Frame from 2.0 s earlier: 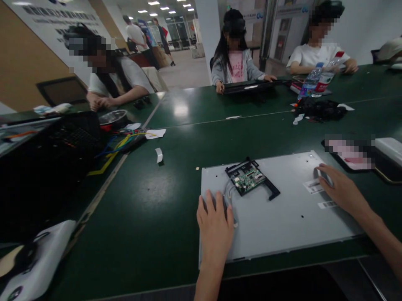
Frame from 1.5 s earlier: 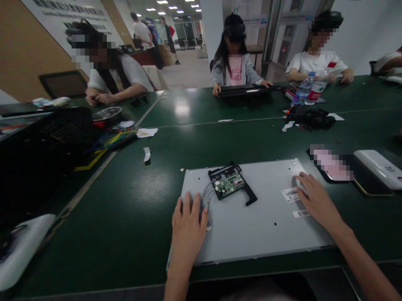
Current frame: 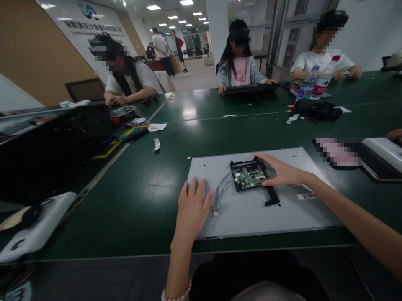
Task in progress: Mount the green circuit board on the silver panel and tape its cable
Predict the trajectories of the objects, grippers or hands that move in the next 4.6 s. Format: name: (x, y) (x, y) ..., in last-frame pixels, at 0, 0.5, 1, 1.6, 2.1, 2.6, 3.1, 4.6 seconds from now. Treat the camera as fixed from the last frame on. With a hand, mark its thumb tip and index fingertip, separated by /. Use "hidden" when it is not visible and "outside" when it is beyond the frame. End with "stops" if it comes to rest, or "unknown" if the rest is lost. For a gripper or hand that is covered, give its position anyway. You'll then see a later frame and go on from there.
long white tape strip: (156, 144) (156, 144) (156, 144) (156, 144) (156, 144) (156, 146) (157, 148) (167, 144)
left hand: (210, 193)/(205, 182) (211, 192)/(206, 182) (211, 194)/(206, 182) (193, 186)/(192, 175) (161, 153)/(159, 144) (160, 155)/(162, 148) (159, 153)/(155, 145) (163, 153)/(162, 148)
right hand: (264, 184)/(253, 154) (265, 188)/(254, 157) (266, 189)/(254, 156) (266, 176)/(258, 154) (267, 168)/(259, 150) (263, 183)/(256, 154) stops

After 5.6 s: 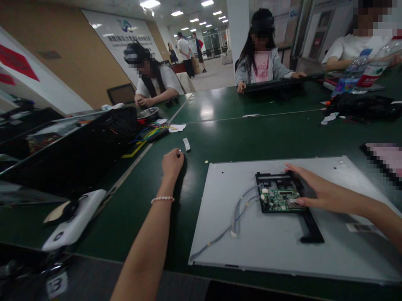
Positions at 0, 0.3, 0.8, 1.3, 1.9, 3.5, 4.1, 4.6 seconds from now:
long white tape strip: (187, 145) (187, 145) (187, 145) (187, 145) (187, 145) hidden hidden (235, 198)
short white tape piece: (180, 151) (179, 151) hidden hidden hidden (267, 170) stops
left hand: (182, 153)/(181, 151) (178, 153)/(181, 151) (179, 149)/(181, 146) (262, 161)/(266, 160) (264, 174)/(266, 176) unknown
right hand: (297, 200)/(286, 164) (297, 199)/(286, 165) (298, 202)/(286, 166) (301, 208)/(287, 165) (301, 207)/(287, 166) (302, 207)/(288, 168) (303, 205)/(290, 166) (299, 187)/(287, 162)

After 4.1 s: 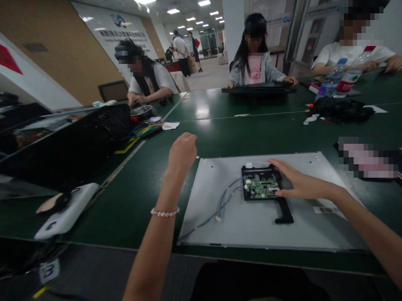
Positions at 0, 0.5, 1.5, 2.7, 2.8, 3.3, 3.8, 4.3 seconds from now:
long white tape strip: hidden (222, 191) (229, 196) stops
left hand: (193, 144)/(199, 145) (228, 211)/(236, 209) (227, 205)/(227, 190) (227, 206)/(229, 191) (227, 205)/(229, 193) (228, 204)/(227, 190) (231, 205)/(230, 193) (231, 206)/(231, 196)
right hand: (278, 194)/(268, 160) (274, 178)/(266, 156) (255, 213)/(241, 201) (250, 239)/(235, 216) (250, 238)/(236, 216) (251, 239)/(236, 220) (278, 177)/(267, 169) (303, 161)/(298, 150)

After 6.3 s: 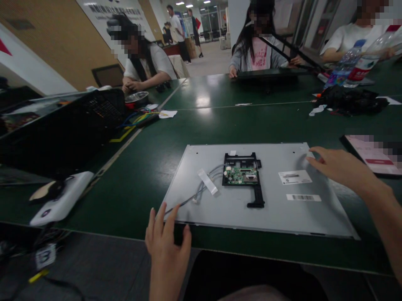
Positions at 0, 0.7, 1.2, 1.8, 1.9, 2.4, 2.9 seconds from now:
green circuit board in black bracket: (241, 172) (227, 171) (220, 170) (216, 170) (215, 169) (208, 167) (201, 164)
silver panel: (249, 187) (238, 185) (230, 184) (226, 183) (225, 182) (218, 179) (210, 175)
long white tape strip: (208, 181) (196, 180) (189, 179) (187, 178) (186, 177) (180, 174) (174, 172)
short white tape piece: (232, 153) (222, 152) (217, 152) (215, 152) (214, 151) (209, 149) (204, 146)
left hand: (186, 223)/(181, 205) (296, 252)/(303, 233) (305, 225)/(300, 203) (321, 231)/(313, 206) (314, 228)/(308, 205) (296, 219)/(292, 204) (281, 212)/(284, 199)
right hand: (309, 159)/(311, 154) (301, 163)/(298, 159) (300, 172)/(289, 164) (301, 174)/(288, 162) (299, 175)/(287, 163) (302, 178)/(290, 161) (327, 182)/(311, 164)

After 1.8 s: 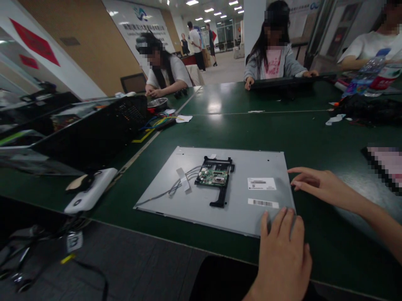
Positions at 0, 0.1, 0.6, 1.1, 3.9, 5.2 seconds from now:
green circuit board in black bracket: (212, 174) (211, 173) (207, 171) (203, 168) (211, 162) (211, 162)
silver panel: (220, 187) (220, 187) (214, 183) (211, 179) (212, 175) (212, 175)
long white tape strip: (183, 180) (183, 179) (179, 175) (175, 173) (175, 168) (175, 168)
short white tape piece: (212, 156) (211, 156) (207, 153) (204, 150) hidden hidden
left hand: (311, 248)/(306, 220) (304, 244)/(300, 218) (287, 232)/(283, 216) (271, 223)/(276, 209) unknown
right hand: (296, 185)/(284, 172) (294, 186)/(284, 172) (297, 190)/(287, 171) (324, 196)/(309, 175) unknown

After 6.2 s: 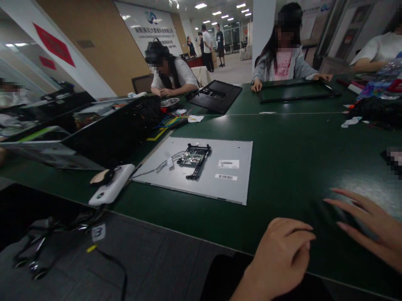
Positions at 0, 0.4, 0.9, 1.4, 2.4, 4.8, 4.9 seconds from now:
green circuit board in black bracket: (194, 157) (194, 157) (194, 157) (194, 157) (194, 157) (240, 164) (243, 166)
silver panel: (199, 167) (199, 167) (199, 167) (199, 167) (199, 167) (257, 189) (261, 190)
long white tape strip: (170, 161) (170, 161) (170, 161) (170, 161) (166, 123) (195, 133) (195, 133)
left hand: (306, 245)/(318, 239) (213, 187)/(211, 175) (205, 177)/(202, 163) (196, 155)/(198, 146) (168, 132)/(167, 134) (190, 162)/(191, 156) (193, 162)/(194, 157)
right hand: (333, 231)/(316, 204) (254, 195)/(243, 175) (228, 192)/(222, 178) (229, 191)/(223, 177) (229, 190)/(223, 177) (341, 175)/(342, 160) (350, 175)/(348, 161)

